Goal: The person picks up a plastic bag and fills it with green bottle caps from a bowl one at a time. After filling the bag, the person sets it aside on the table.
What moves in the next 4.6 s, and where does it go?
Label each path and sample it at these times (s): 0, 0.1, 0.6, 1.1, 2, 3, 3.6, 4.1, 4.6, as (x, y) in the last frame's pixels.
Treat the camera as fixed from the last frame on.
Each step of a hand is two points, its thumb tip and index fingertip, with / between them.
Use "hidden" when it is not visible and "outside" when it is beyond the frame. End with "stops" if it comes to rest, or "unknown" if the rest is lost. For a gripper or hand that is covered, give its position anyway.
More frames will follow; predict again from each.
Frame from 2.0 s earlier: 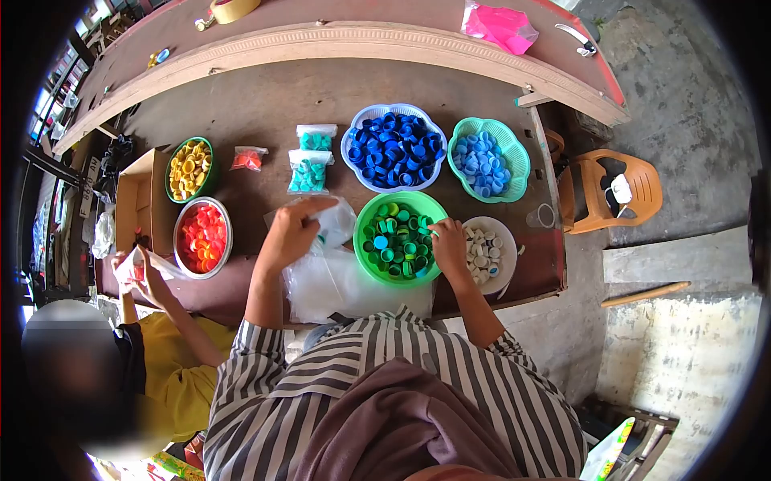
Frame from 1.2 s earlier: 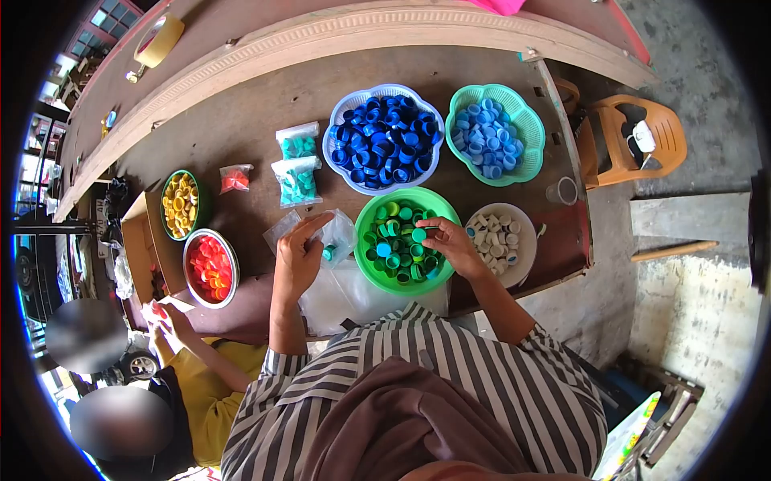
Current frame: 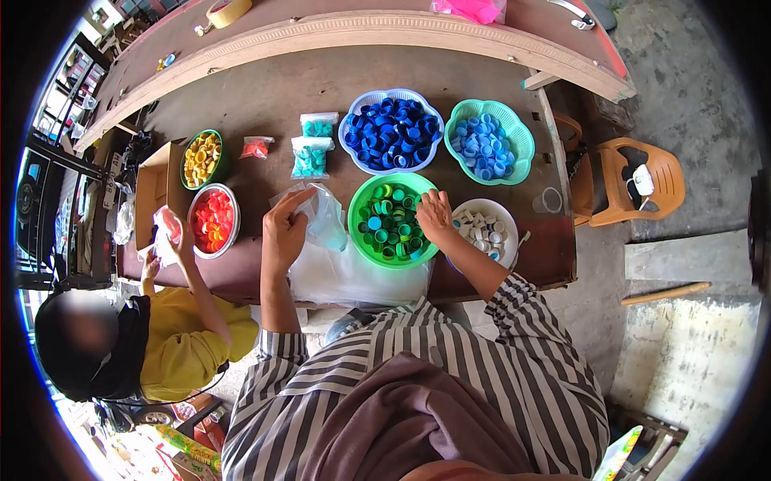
clear plastic bag: (324, 218) (326, 215) (332, 204) (328, 213) (325, 190) (294, 206) (311, 197) (317, 195) (316, 194)
left hand: (298, 218)/(311, 190) (300, 216)/(312, 188) (311, 210)/(320, 182) (305, 215)/(316, 186) (312, 182)/(312, 162) (269, 217)/(267, 192) (299, 208)/(298, 178) (305, 208)/(307, 178) (305, 207)/(306, 177)
right hand: (421, 211)/(425, 215) (418, 208)/(422, 211) (414, 209)/(416, 206) (413, 233)/(416, 214) (418, 230)/(427, 214) (413, 232)/(417, 213) (406, 239)/(404, 240) (393, 210)/(388, 203) (413, 209)/(406, 213)

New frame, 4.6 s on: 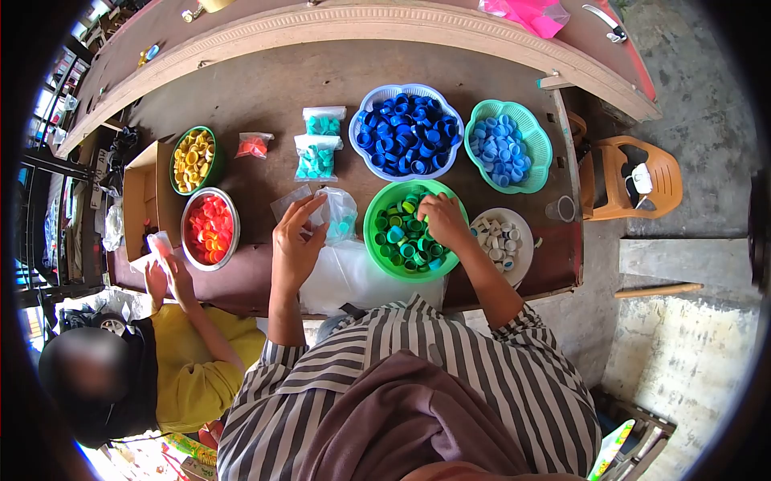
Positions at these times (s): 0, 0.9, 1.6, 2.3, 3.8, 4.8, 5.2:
clear plastic bag: (337, 214) (347, 221) (355, 230) (375, 233) (351, 224) (344, 221) (343, 212)
teal bottle cap: hidden hidden (432, 231) (383, 227) hidden hidden hidden
left hand: (324, 229)/(325, 196) (333, 234)/(336, 203) (343, 243)/(345, 212) (357, 246)/(364, 210) (334, 239)/(339, 204) (327, 234)/(330, 199) (328, 228)/(330, 191)
right hand: (432, 218)/(425, 222) (418, 223)/(411, 216) (431, 238)/(436, 225) (385, 234)/(387, 216) (410, 219)/(416, 204) (394, 250)/(381, 243) (426, 224)/(421, 219)

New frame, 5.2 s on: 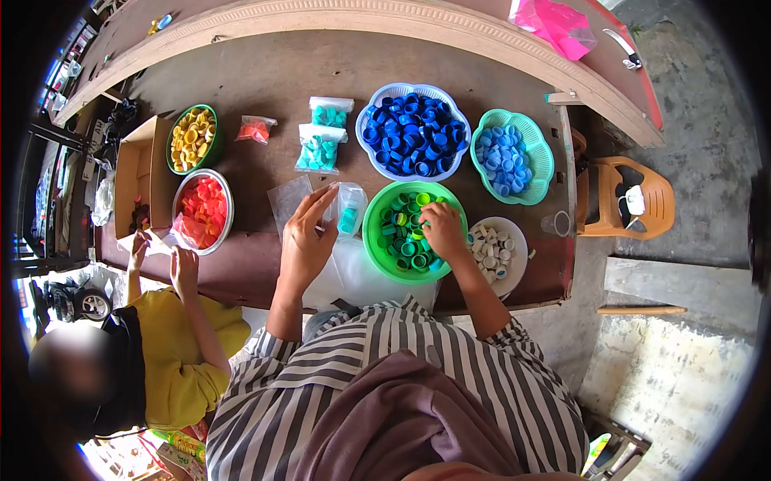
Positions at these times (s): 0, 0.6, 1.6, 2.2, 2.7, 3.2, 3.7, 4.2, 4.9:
clear plastic bag: (348, 208) hidden (354, 229) (354, 223) (353, 215) (351, 215) (356, 225) (357, 229) (354, 219)
right hand: (424, 227)/(421, 221) (405, 221)/(404, 223) (426, 235)/(423, 222) (398, 243)/(395, 238) (432, 227)/(438, 223) (428, 219)/(432, 214) (431, 223)/(433, 218) (395, 236)/(392, 219) (412, 208)/(413, 199)

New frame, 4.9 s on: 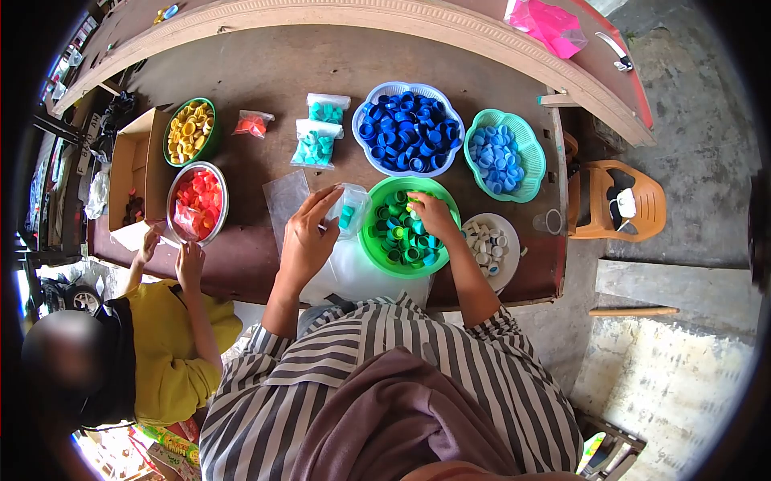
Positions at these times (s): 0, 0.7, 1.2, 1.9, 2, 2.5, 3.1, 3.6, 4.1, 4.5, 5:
teal bottle cap: hidden hidden hidden hidden hidden hidden (403, 234) (410, 208) hidden hidden hidden
right hand: (407, 203)/(407, 195) (401, 227)/(410, 222) (417, 218)/(416, 221) (407, 250)/(401, 236) (409, 243)/(402, 228) (393, 240)/(393, 237) (409, 240)/(405, 238) (403, 220)/(419, 209) (398, 219)/(401, 214) (379, 235)/(385, 230) (414, 216)/(404, 220)

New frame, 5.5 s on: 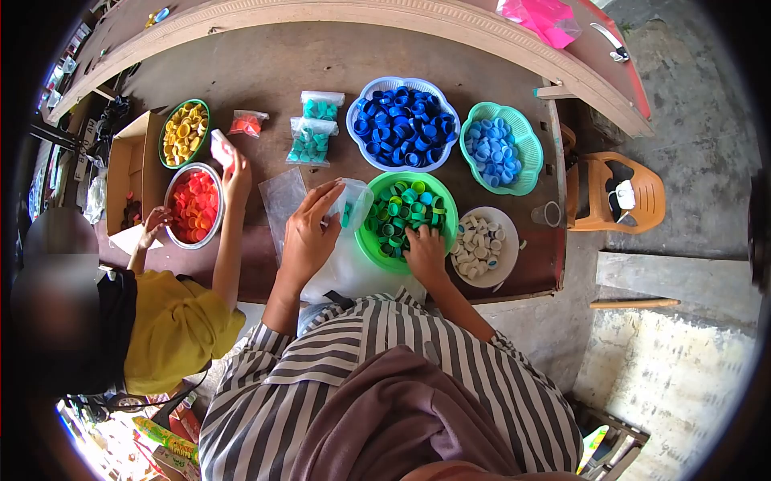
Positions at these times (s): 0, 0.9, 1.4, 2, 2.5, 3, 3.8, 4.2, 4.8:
clear plastic bag: (353, 203) (359, 219) (358, 215) (356, 207) (355, 206) (355, 214) (358, 214) (360, 210) (355, 202)
teal bottle cap: hidden hidden hidden hidden hidden hidden (413, 238) (362, 206) hidden
left hand: (334, 218)/(343, 183) (338, 232)/(350, 199) (337, 228)/(349, 194) (335, 221)/(346, 187) (334, 218)/(345, 187) (335, 227)/(346, 195) (336, 226)/(348, 194) (339, 222)/(350, 188) (333, 214)/(345, 181)
right hand: (407, 245)/(409, 232) (411, 237)/(407, 221) (412, 236)/(416, 221) (413, 244)/(422, 228) (403, 239)/(407, 239) (411, 251)/(410, 238) (410, 245)/(417, 230) (377, 214)/(382, 197) (400, 248)/(405, 240)

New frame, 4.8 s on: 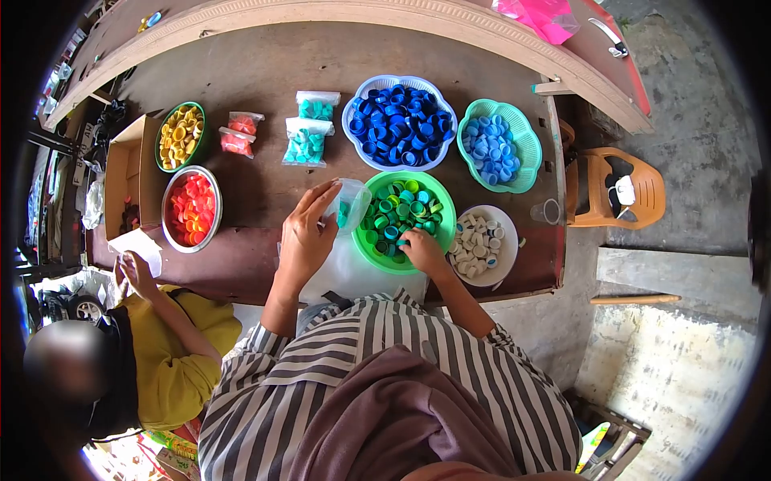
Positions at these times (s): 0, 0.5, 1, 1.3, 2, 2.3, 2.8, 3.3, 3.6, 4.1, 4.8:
clear plastic bag: (351, 204) (354, 213) (352, 216) (350, 210) (350, 212) (344, 214) (328, 214) (337, 217) (337, 211) stops
teal bottle cap: (402, 243) (403, 225) (347, 219) hidden hidden hidden hidden hidden hidden hidden hidden
left hand: (329, 217)/(339, 183) (334, 225)/(343, 192) (332, 228)/(344, 194) (329, 222)/(340, 189) (330, 224)/(341, 190) (327, 223)/(337, 192) (313, 220)/(315, 189) (321, 221)/(326, 191) (319, 219)/(327, 188) stops
right hand: (399, 248)/(403, 240) (404, 227)/(400, 215) (396, 218)/(393, 206) (413, 244)/(415, 242) (393, 238)/(402, 220) (364, 226)/(360, 208) (410, 234)/(408, 231) (402, 242)/(405, 243) (401, 245)/(404, 246) (404, 243)/(406, 240) (409, 258)/(404, 236)

